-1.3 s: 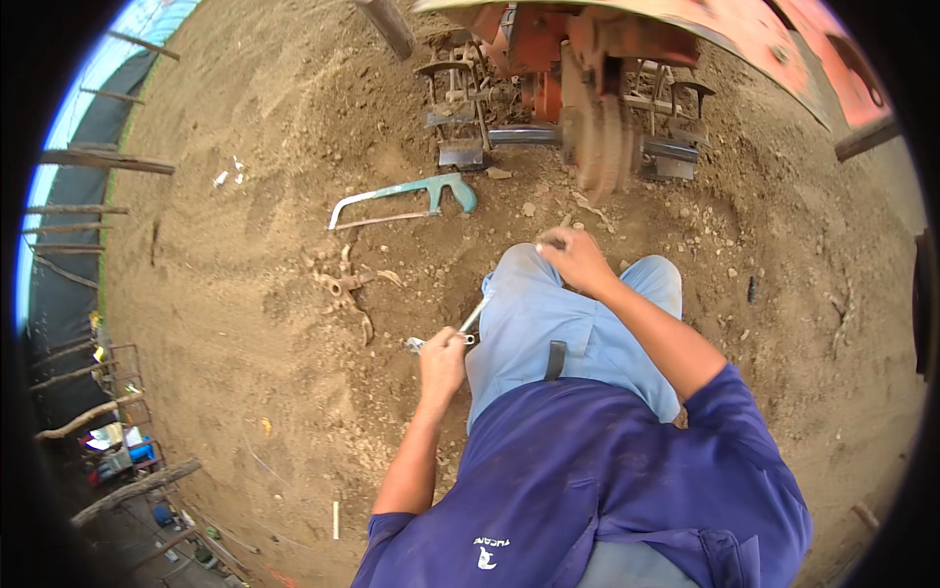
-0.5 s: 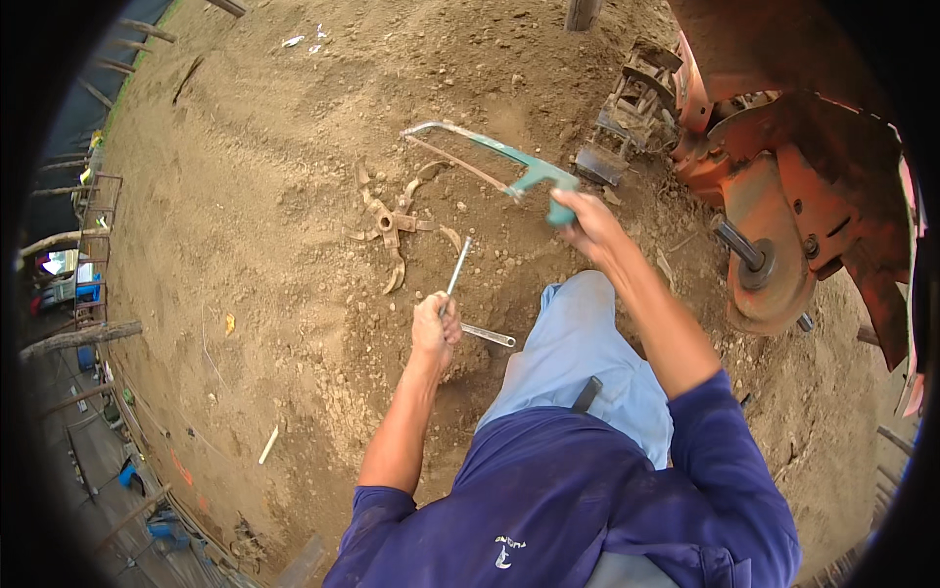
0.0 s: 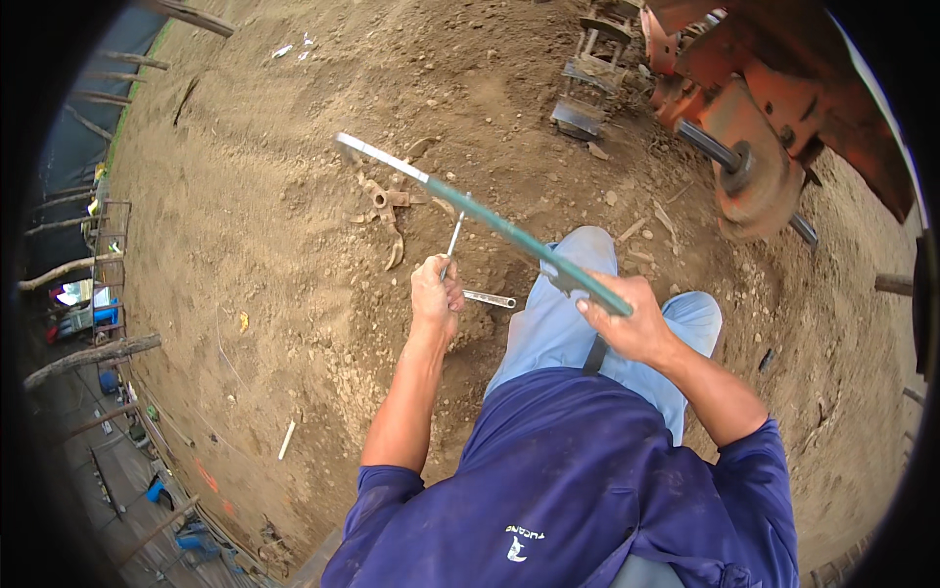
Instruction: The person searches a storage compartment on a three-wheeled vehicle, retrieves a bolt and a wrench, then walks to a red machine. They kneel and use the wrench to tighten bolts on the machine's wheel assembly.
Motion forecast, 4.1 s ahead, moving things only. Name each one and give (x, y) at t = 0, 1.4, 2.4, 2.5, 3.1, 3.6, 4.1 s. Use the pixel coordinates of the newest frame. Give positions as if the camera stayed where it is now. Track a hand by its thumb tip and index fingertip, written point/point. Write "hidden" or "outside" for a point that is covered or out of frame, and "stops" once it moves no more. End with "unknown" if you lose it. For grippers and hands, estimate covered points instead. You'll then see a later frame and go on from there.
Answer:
teal-handled hacksaw: (485, 218) (497, 281) (512, 271) (514, 270) (601, 301) (666, 312) (773, 389)
long silver bolt: (452, 244) (492, 194) (468, 168) (468, 169) (562, 171) (684, 201) (649, 203)
left hand: (440, 256)/(448, 274) (461, 236)/(461, 257) (468, 212)/(459, 227) (467, 212)/(456, 225) (544, 210)/(536, 216) (670, 224)/(642, 219) (650, 226)/(617, 245)
right hand: (581, 302)/(568, 271) (611, 363)/(605, 317) (621, 364)/(616, 322) (622, 362)/(617, 320) (667, 392)/(684, 362) (693, 427)/(719, 407) (710, 474)/(706, 472)

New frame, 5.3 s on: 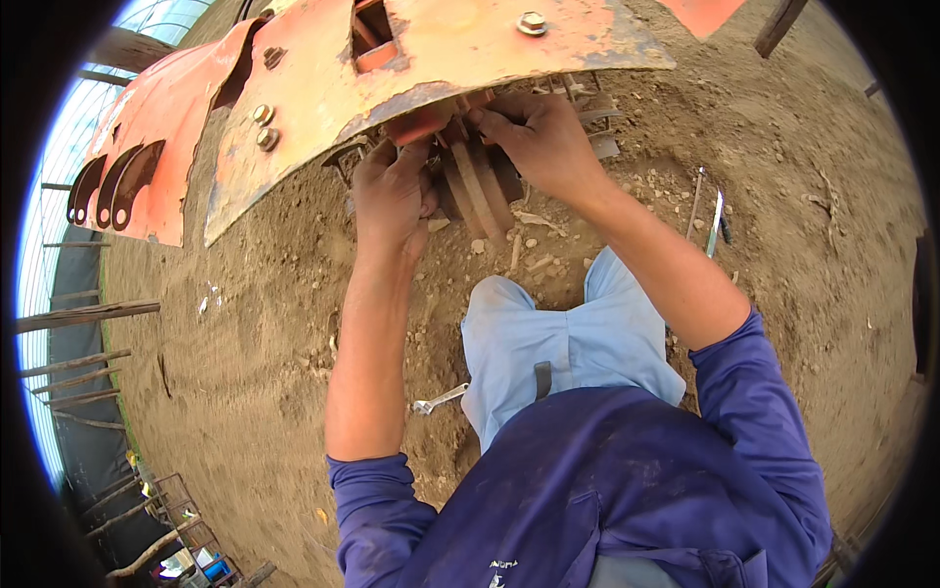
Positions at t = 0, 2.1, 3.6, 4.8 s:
left hand: (420, 132)/(433, 132) (413, 132)/(421, 128) (397, 141)/(408, 135) (355, 290)/(399, 283)
right hand: (477, 116)/(478, 117) (640, 92)/(548, 54) (477, 119)/(474, 119) (509, 138)/(498, 135)

